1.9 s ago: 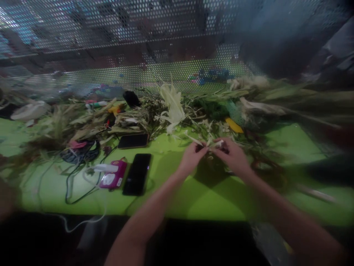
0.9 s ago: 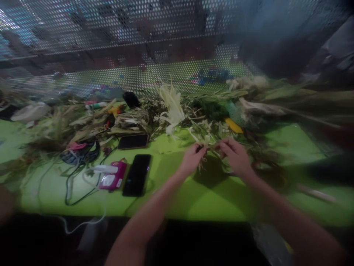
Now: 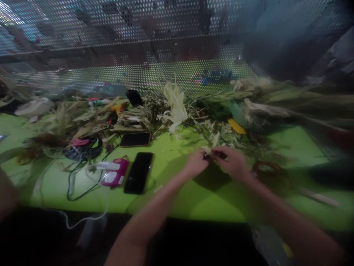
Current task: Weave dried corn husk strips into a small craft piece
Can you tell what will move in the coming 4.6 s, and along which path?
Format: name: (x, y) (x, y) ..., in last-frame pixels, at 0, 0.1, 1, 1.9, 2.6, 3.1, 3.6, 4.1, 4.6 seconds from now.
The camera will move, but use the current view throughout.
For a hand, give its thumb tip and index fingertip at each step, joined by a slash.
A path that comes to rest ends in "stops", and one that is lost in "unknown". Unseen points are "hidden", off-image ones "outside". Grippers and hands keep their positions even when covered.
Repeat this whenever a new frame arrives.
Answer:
left hand: (210, 158)/(212, 160) (211, 160)/(214, 162) (215, 156)/(219, 159) (210, 155)/(212, 158) (211, 152)/(210, 156) (209, 153)/(211, 157) (211, 153)/(215, 147) (211, 153)/(215, 151) (213, 151)/(213, 152)
right hand: (214, 156)/(210, 152) (213, 154)/(213, 152) (217, 150)/(218, 150) (218, 151)/(217, 149) (217, 152)/(215, 151) (218, 152)/(216, 152) stops

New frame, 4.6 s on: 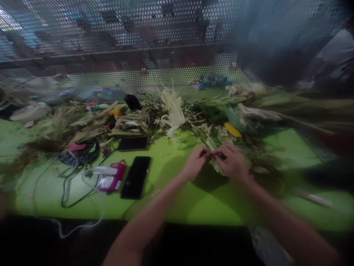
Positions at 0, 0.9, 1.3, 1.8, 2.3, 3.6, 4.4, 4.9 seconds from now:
right hand: (217, 154)/(214, 155) (217, 155)/(215, 155) (216, 156)/(216, 157) (217, 155)/(219, 154) (213, 159)/(209, 154) (220, 146)/(221, 149) (217, 151)/(217, 153) (218, 150)/(219, 153)

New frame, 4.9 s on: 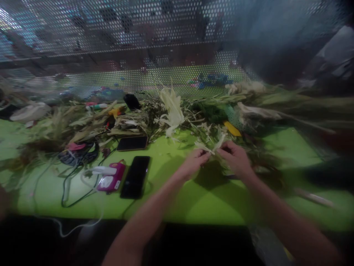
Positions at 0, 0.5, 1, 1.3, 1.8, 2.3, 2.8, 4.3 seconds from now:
left hand: (212, 154)/(210, 158) (210, 158)/(213, 159) (218, 164)/(221, 163) (208, 148)/(210, 151) (209, 150)/(209, 151) (208, 148)/(207, 149) (208, 148)/(208, 147) (193, 139)/(197, 141)
right hand: (217, 150)/(219, 152) (215, 152)/(214, 150) (216, 151)/(215, 149) (215, 152)/(216, 153) (215, 154)/(212, 154) (216, 153)/(217, 151) (208, 157)/(210, 159) (217, 148)/(222, 152)

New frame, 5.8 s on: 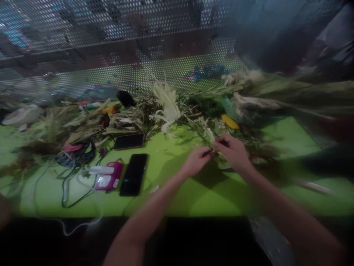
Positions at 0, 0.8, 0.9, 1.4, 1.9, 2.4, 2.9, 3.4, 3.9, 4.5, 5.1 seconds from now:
small woven corn husk piece: (214, 146) (212, 144) (211, 145) (210, 145) (209, 145) (210, 146) (210, 147) (207, 147) (210, 148) (207, 145) (206, 145)
left hand: (214, 154)/(213, 158) (207, 148)/(215, 146) (208, 150)/(215, 145) (209, 147)/(211, 148) (207, 146)/(206, 149) (208, 146)/(208, 150) (209, 147)/(209, 148) (208, 149)/(206, 149) (210, 153)/(209, 152) (208, 145)/(208, 150) (206, 145)/(205, 148)
right hand: (214, 143)/(216, 144) (211, 143)/(213, 146) (211, 143)/(214, 147) (211, 144)/(210, 144) (211, 145)/(211, 139) (212, 144)/(213, 145) (213, 142)/(214, 146) (210, 147)/(213, 148) (209, 145)/(213, 147) (210, 145)/(211, 146) (207, 150)/(208, 147)

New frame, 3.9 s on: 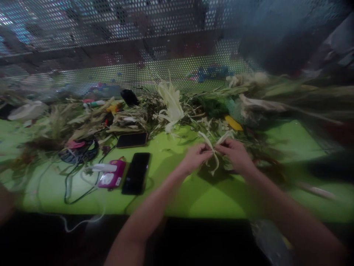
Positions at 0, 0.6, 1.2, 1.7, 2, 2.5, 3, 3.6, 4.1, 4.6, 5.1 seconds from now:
small woven corn husk piece: (213, 149) (211, 146) (209, 146) (204, 144) (202, 145) (207, 146) (210, 146) (209, 146) (209, 145) (210, 146) (208, 152)
left hand: (214, 154)/(212, 153) (211, 146)/(211, 151) (210, 146)/(208, 149) (206, 143)/(204, 145) (204, 141)/(202, 143) (209, 145)/(207, 146) (213, 148)/(209, 147) (207, 152)/(209, 154) (208, 147)/(209, 151) (208, 148)/(207, 154) (207, 157)/(208, 162)
right hand: (213, 146)/(216, 148) (214, 146)/(214, 147) (210, 151)/(211, 148) (215, 145)/(218, 146) (208, 158)/(198, 158) (214, 150)/(212, 149) (215, 145)/(215, 142) (214, 149)/(214, 145) (215, 147)/(215, 146) (213, 147)/(212, 147) (210, 154)/(211, 153)

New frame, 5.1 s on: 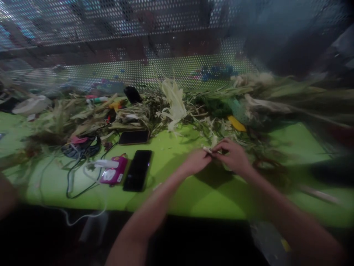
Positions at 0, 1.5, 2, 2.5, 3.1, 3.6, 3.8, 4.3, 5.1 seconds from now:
small woven corn husk piece: (211, 151) (211, 158) (210, 149) (212, 148) (211, 148) (212, 148) (211, 148) (213, 146) (211, 144)
left hand: (209, 157)/(211, 161) (213, 154)/(215, 156) (207, 155)/(210, 148) (209, 151)/(207, 148) (210, 150)/(207, 149) (210, 151)/(209, 150) (210, 151)/(209, 150) (208, 151)/(207, 148) (207, 145)/(209, 143)
right hand: (213, 153)/(213, 152) (214, 156)/(210, 155) (216, 149)/(214, 148) (219, 148)/(218, 149) (218, 149)/(214, 149) (218, 150)/(214, 151) (215, 152)/(214, 150) (220, 148)/(217, 148) (215, 149)/(219, 148)

